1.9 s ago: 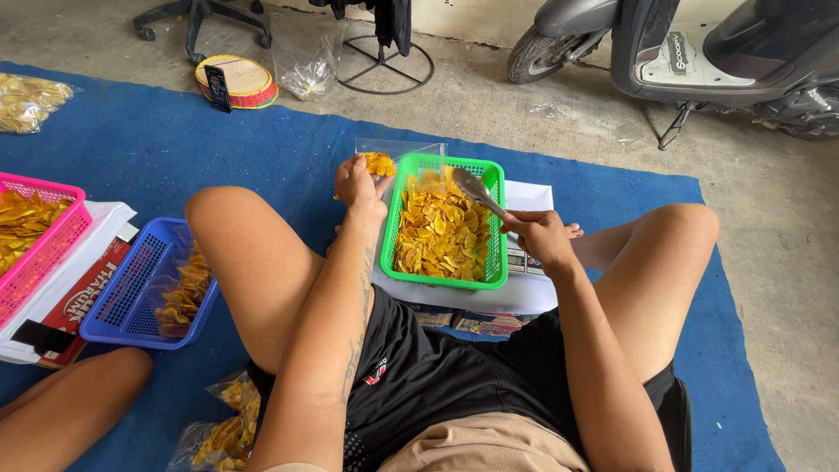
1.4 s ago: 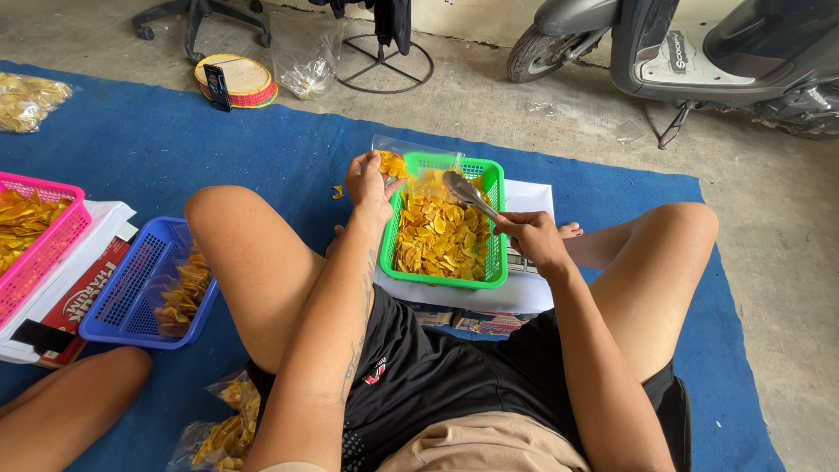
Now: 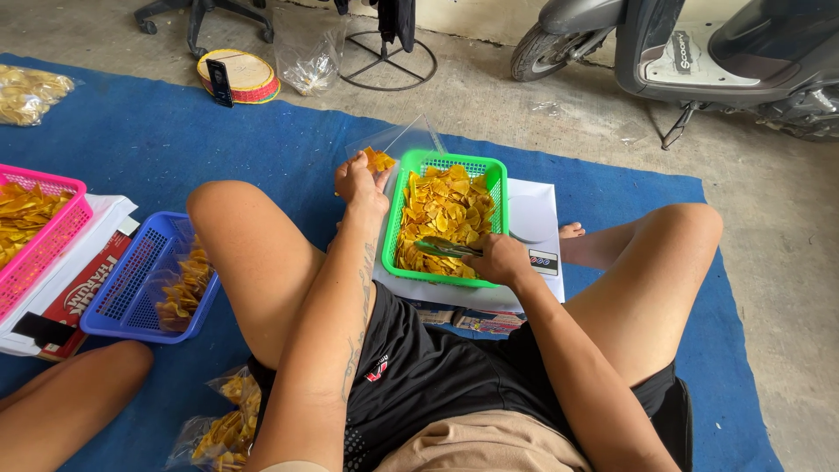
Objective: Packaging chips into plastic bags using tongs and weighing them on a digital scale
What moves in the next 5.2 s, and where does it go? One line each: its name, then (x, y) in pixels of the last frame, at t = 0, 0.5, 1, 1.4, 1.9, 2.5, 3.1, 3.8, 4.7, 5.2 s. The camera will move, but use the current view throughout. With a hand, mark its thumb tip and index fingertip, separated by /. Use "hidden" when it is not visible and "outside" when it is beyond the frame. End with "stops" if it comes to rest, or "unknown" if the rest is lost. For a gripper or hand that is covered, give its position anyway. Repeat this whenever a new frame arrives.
clear plastic bag of chips: (391, 148) (392, 149) (393, 150) (391, 150) (389, 153) (422, 170) (427, 179) (441, 190) (397, 148) (400, 155)
metal tongs: (454, 249) (454, 246) (473, 239) (469, 254) (496, 195) (489, 200) (490, 201) (478, 208) (469, 252) (478, 250)
left hand: (356, 148)/(353, 156) (357, 148)/(355, 156) (357, 147)/(354, 155) (357, 148)/(354, 155) (356, 150)/(351, 156) (391, 154)/(388, 155) (400, 159)/(395, 157) (436, 178)/(423, 171) (381, 150)/(375, 153) (385, 155)/(370, 157)
right hand: (464, 259)/(481, 256) (468, 257)/(479, 254) (488, 250)/(491, 244) (487, 261)/(488, 257) (518, 217)/(517, 214) (510, 221)/(511, 214) (512, 221)/(512, 214) (501, 224)/(501, 222) (485, 262)/(490, 253) (491, 259)/(495, 248)

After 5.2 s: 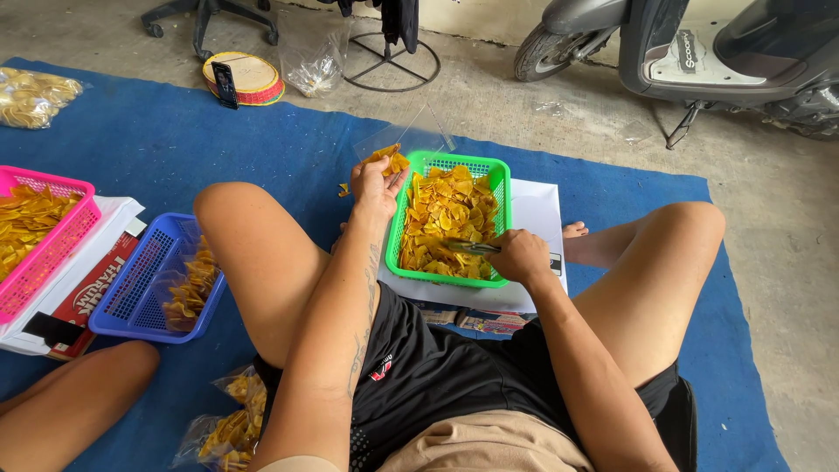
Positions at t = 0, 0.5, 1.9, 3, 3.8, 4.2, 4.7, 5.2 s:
clear plastic bag of chips: (400, 153) (402, 155) (440, 182) (443, 187) (400, 135) (399, 127) (404, 138) (409, 147)
metal tongs: (477, 248) (510, 192) (490, 202) (489, 202) (502, 170) (474, 237) (454, 240) (487, 205)
left hand: (385, 154)/(370, 156) (386, 159)/(378, 159) (428, 175)/(429, 167) (441, 188)/(438, 172) (382, 135)/(383, 137) (396, 143)/(384, 137) (399, 144)/(386, 135) (384, 137)/(385, 143)
right hand: (490, 257)/(495, 246) (529, 215)/(531, 209) (512, 222)/(512, 215) (510, 220)/(510, 214) (520, 201)/(521, 194) (488, 250)/(493, 238) (467, 251)/(468, 244) (496, 220)/(502, 214)

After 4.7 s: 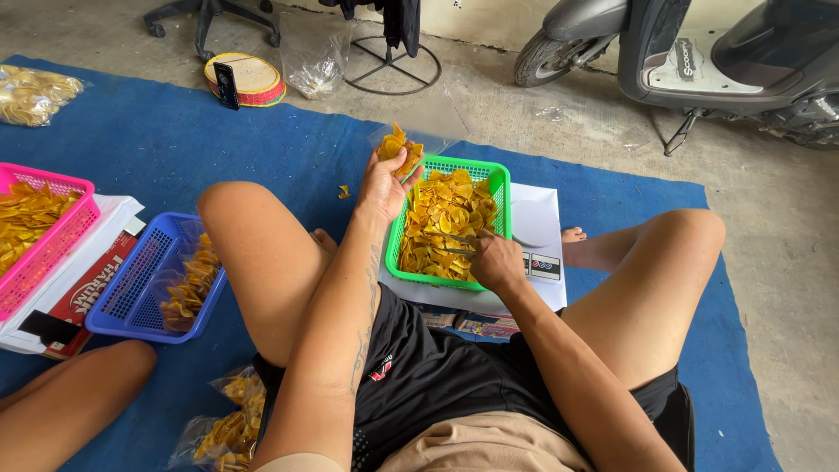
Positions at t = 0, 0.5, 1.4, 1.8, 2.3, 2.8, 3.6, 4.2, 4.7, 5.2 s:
clear plastic bag of chips: (409, 142) (414, 151) (437, 180) (441, 191) (420, 166) (394, 146) (399, 150) (424, 171) (432, 188) (436, 175)
metal tongs: (456, 244) (490, 210) (490, 202) (484, 205) (499, 185) (439, 255) (473, 225) (502, 185) (486, 198) (490, 186)
left hand: (404, 147)/(391, 139) (390, 140)/(390, 146) (425, 155)/(424, 160) (447, 182)/(441, 178) (413, 156)/(408, 159) (387, 138)/(379, 148) (391, 147)/(381, 154) (414, 157)/(408, 163) (435, 167)/(428, 168) (431, 164)/(424, 162)
right hand: (469, 255)/(470, 248) (499, 225)/(505, 219) (509, 221)/(511, 213) (504, 223)/(506, 217) (520, 211)/(519, 205) (457, 264)/(460, 260) (492, 236)/(493, 236) (522, 211)/(524, 202) (506, 221)/(509, 211) (510, 211)/(510, 203)

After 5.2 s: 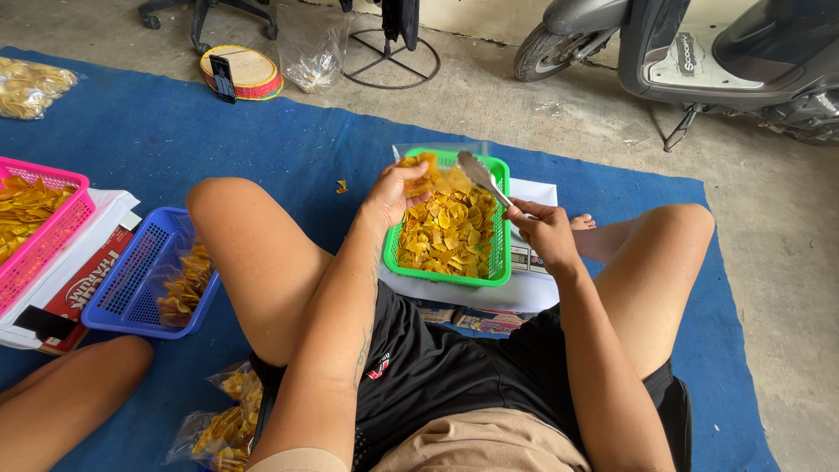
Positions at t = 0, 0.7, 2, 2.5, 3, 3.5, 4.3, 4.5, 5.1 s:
clear plastic bag of chips: (434, 172) (395, 141) (389, 133) (392, 138) (395, 146) stops
metal tongs: (488, 182) (480, 218) (471, 195) (485, 208) (480, 229) (467, 228) (461, 237) (463, 235) (502, 168)
left hand: (428, 160)/(422, 159) (385, 134)/(378, 141) (377, 128)/(370, 136) (384, 135)/(374, 141) (388, 143)/(377, 148) stops
right hand: (508, 208)/(508, 200) (485, 227)/(498, 208) (484, 208)/(494, 204) (505, 221)/(505, 215) (489, 231)/(515, 232) (479, 229)/(493, 250) (479, 247)/(479, 259) (484, 245)/(484, 255) (526, 192)/(519, 201)

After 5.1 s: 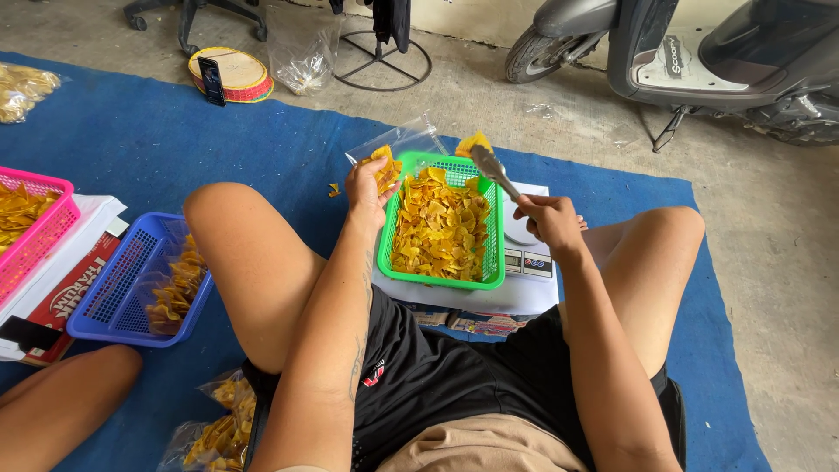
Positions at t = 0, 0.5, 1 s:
clear plastic bag of chips: (391, 156) (414, 171) (424, 184)
metal tongs: (498, 176) (484, 189) (474, 198)
left hand: (386, 154)/(375, 159) (407, 159)/(398, 162) (424, 169)/(418, 167)
right hand: (522, 200)/(515, 208) (515, 209)/(508, 215) (504, 216)/(499, 211)

